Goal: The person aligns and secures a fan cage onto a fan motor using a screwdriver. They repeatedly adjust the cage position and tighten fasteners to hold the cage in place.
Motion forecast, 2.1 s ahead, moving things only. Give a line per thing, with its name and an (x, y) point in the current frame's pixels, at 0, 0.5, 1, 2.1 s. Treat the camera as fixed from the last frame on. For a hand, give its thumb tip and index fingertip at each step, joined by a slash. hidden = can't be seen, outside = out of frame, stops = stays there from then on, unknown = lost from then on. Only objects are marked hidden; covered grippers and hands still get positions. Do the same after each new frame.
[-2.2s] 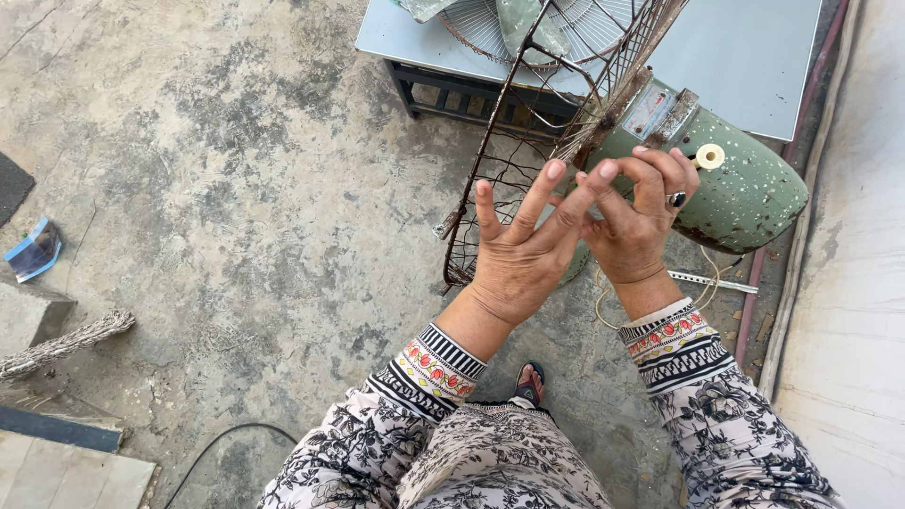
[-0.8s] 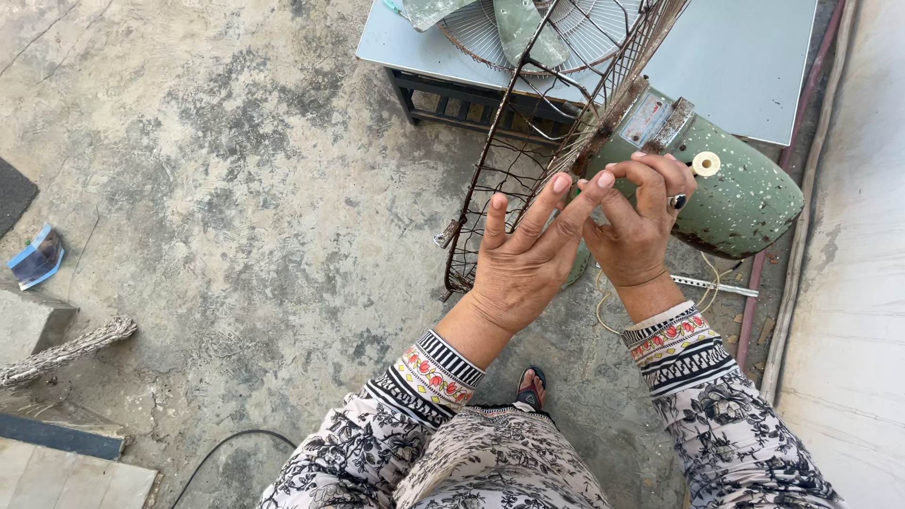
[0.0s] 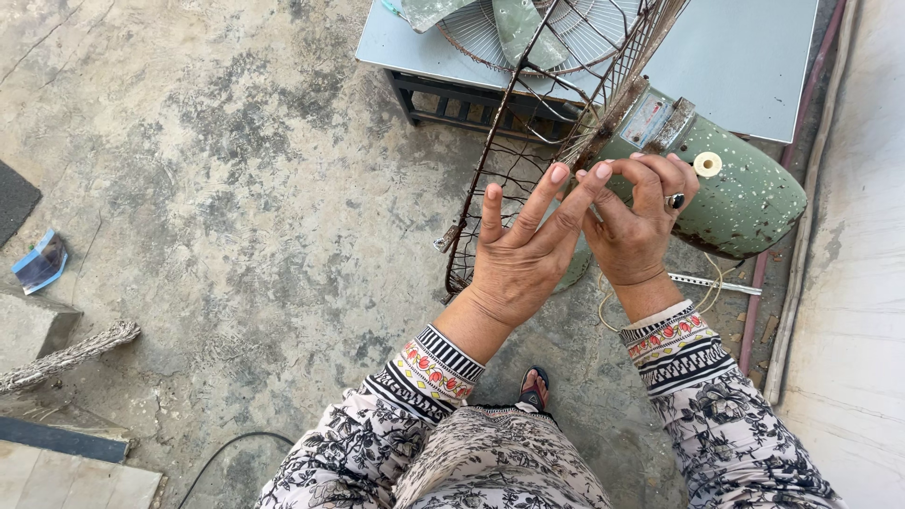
right hand: (568, 190)/(578, 180) (564, 191)/(579, 173) (575, 191)/(594, 189) (582, 197)/(592, 190)

